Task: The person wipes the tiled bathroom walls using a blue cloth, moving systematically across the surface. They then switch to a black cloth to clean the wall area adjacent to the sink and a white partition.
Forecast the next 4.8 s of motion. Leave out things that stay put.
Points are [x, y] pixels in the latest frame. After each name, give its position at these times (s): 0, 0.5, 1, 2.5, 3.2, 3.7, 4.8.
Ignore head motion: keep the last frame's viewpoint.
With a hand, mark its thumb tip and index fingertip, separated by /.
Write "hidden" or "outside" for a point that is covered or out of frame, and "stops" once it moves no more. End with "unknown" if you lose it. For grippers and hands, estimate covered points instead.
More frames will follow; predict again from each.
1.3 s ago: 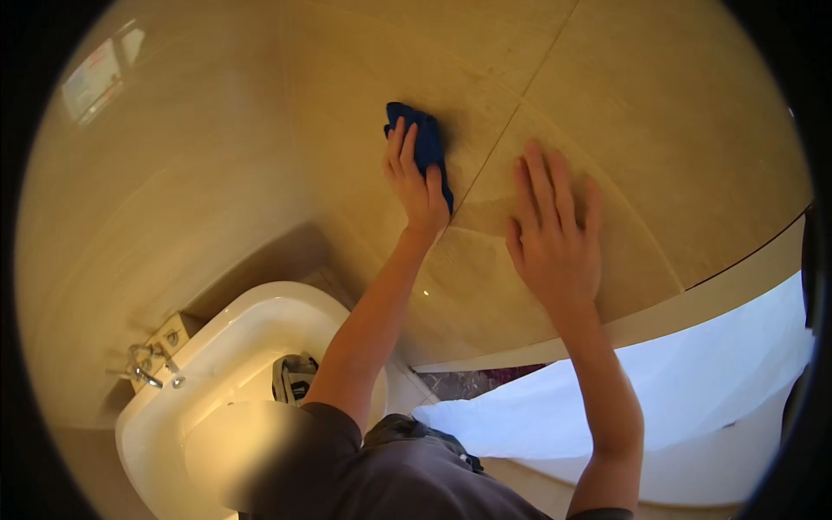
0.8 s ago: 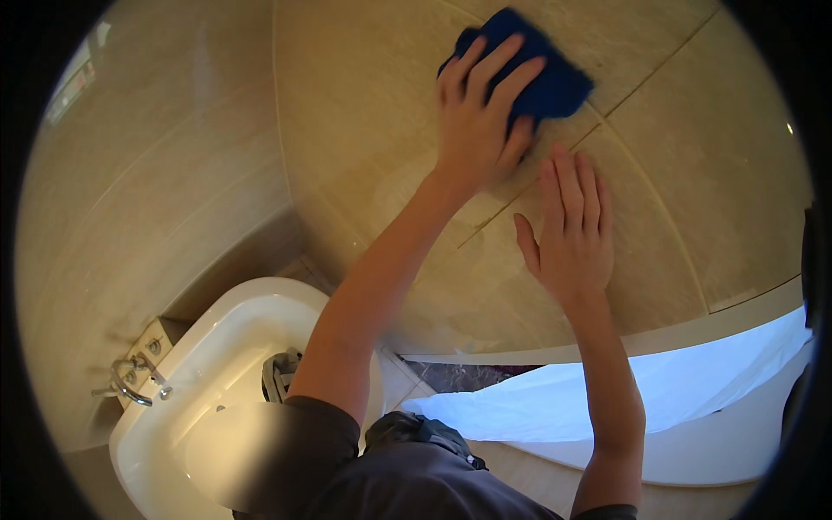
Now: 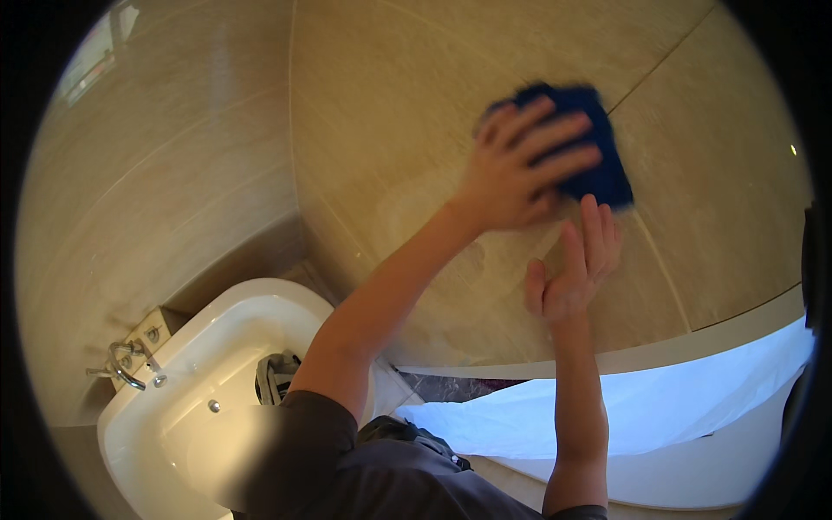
blue cleaning cloth: [567, 140] [465, 93] [445, 126] [382, 231] [455, 79] [362, 136] [330, 122]
left hand: [554, 185]/[586, 149] [485, 126]/[467, 81] [460, 154]/[440, 113] [396, 238]/[372, 223] [472, 115]/[448, 71] [380, 148]/[354, 127] [347, 130]/[328, 118]
right hand: [538, 258]/[562, 216] [533, 238]/[560, 191] [536, 223]/[553, 179] [473, 191]/[481, 150] [471, 190]/[481, 151] [458, 203]/[474, 158] [460, 210]/[476, 167]

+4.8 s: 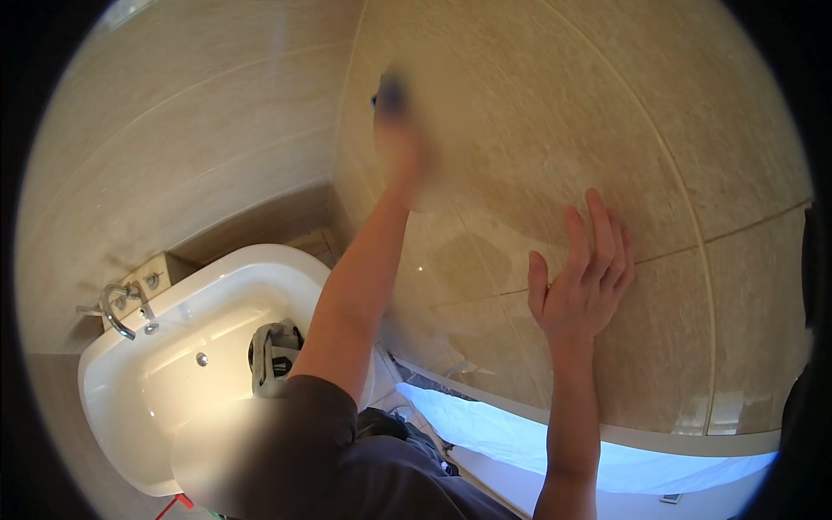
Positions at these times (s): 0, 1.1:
blue cleaning cloth: [393, 96] [408, 412]
left hand: [411, 110]/[391, 91] [401, 395]/[411, 393]
right hand: [538, 248]/[569, 206] [451, 406]/[439, 402]

